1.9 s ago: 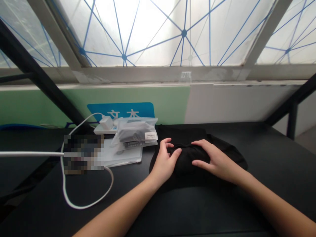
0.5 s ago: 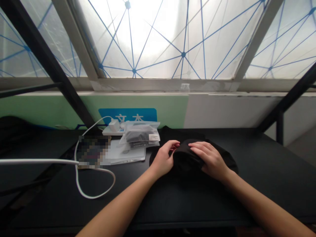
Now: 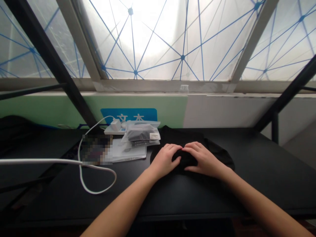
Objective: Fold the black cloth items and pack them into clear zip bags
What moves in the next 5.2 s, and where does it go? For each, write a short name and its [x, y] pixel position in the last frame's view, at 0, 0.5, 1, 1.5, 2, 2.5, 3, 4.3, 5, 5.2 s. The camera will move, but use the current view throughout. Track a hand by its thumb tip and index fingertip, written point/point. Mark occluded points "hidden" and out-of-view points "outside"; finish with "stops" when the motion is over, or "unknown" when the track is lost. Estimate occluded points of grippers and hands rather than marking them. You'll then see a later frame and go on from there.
folded black cloth: [185, 160] [187, 156] [184, 158] [186, 157] [179, 157] [141, 155] [145, 157] [172, 150] [171, 149] [177, 144]
left hand: [179, 158]/[184, 151] [182, 161]/[184, 152] [179, 165]/[183, 154] [185, 162]/[185, 153] [133, 159]/[136, 153] [130, 153]/[137, 151] [136, 164]/[140, 162] [168, 163]/[167, 167] [163, 151]/[164, 153] [162, 154]/[162, 149]
right hand: [187, 165]/[182, 150] [188, 160]/[188, 150] [188, 161]/[183, 152] [188, 158]/[181, 149] [184, 162]/[179, 150] [151, 154]/[142, 146] [157, 159]/[148, 147] [180, 150]/[171, 144] [179, 151]/[173, 143] [183, 148]/[178, 138]

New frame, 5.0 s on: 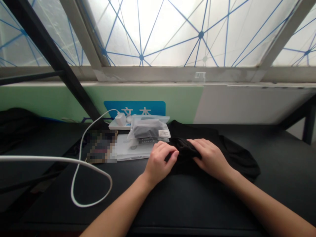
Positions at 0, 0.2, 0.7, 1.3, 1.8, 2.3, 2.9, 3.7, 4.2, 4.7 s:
folded black cloth: [185, 150] [191, 143] [182, 147] [179, 150] [192, 146] [186, 158] [209, 141] [192, 162] [185, 169] [193, 155]
frosted clear zip bag: [133, 149] [133, 149] [133, 149] [133, 149] [133, 149] [134, 146] [182, 120] [181, 141] [186, 142] [190, 131]
left hand: [176, 152]/[177, 154] [174, 156]/[174, 150] [179, 154]/[179, 154] [177, 159]/[179, 152] [160, 152]/[166, 153] [135, 155]/[138, 158] [177, 127]/[178, 130] [186, 159]/[190, 159] [184, 151]/[186, 153] [185, 145]/[192, 146]
right hand: [194, 152]/[186, 142] [198, 148]/[193, 137] [195, 148]/[182, 137] [182, 158]/[180, 138] [210, 152]/[192, 138] [202, 155]/[184, 147] [223, 141]/[210, 129] [202, 166]/[194, 165] [194, 175]/[188, 174] [204, 155]/[196, 153]

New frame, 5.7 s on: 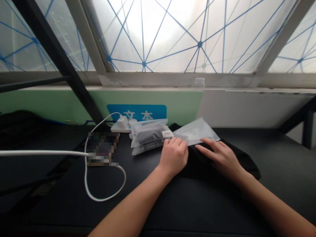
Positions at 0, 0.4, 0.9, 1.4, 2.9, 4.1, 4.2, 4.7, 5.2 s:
folded black cloth: [197, 158] [198, 160] [198, 159] [197, 155] [197, 149] [205, 146] [206, 148] [202, 147] [200, 146]
frosted clear zip bag: [196, 133] [194, 135] [198, 135] [197, 133] [189, 136] [204, 137] [203, 138] stops
left hand: [186, 147]/[185, 150] [191, 149]/[189, 151] [191, 149]/[189, 152] [187, 142]/[189, 153] [182, 147]/[178, 153] [208, 149]/[207, 143] [206, 156]/[208, 144] [199, 150]/[202, 143] [205, 139]/[203, 139]
right hand: [213, 152]/[198, 147] [213, 156]/[196, 146] [213, 157]/[196, 147] [208, 155]/[198, 143] [208, 144]/[202, 142] [216, 143]/[217, 146] [216, 144]/[217, 146] [218, 147]/[217, 147] [216, 149]/[218, 151]

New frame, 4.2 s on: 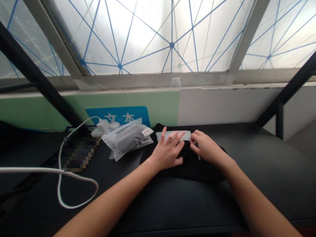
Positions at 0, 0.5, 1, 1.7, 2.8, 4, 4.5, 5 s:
frosted clear zip bag: [174, 137] [175, 136] [174, 139] [174, 141] [173, 140] [169, 160] [162, 158] [163, 161]
left hand: [182, 154]/[183, 143] [177, 149]/[179, 142] [181, 138]/[181, 138] [167, 153]/[166, 148] [160, 149]/[164, 151] [159, 146]/[159, 139] [152, 142]/[155, 141] [180, 140]/[180, 139]
right hand: [191, 142]/[192, 144] [195, 145]/[193, 145] [192, 147]/[192, 149] [187, 151]/[190, 143] [190, 136]/[190, 138] [180, 145]/[183, 142] [180, 142]/[179, 143] [180, 141]/[183, 143]

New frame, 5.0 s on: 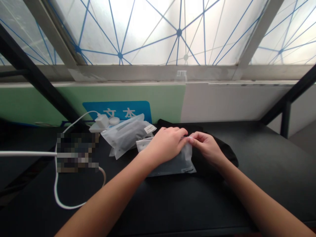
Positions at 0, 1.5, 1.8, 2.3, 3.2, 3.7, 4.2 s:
frosted clear zip bag: [169, 159] [178, 153] [178, 154] [174, 153] [172, 157] [170, 145] [113, 124]
stack of packed zip bags with white label: [127, 135] [127, 135] [127, 135] [127, 135] [123, 134] [123, 134] [118, 140]
left hand: [188, 137]/[187, 136] [196, 159]/[192, 140] [196, 170]/[194, 146] [187, 173]/[178, 142] [138, 141]/[138, 150] [130, 145]/[125, 156] [106, 133]/[107, 125]
right hand: [188, 139]/[190, 141] [189, 136]/[195, 140] [190, 137]/[194, 140] [174, 161]/[170, 144] [176, 169]/[173, 145] [173, 154]/[173, 136] [118, 134]/[119, 117]

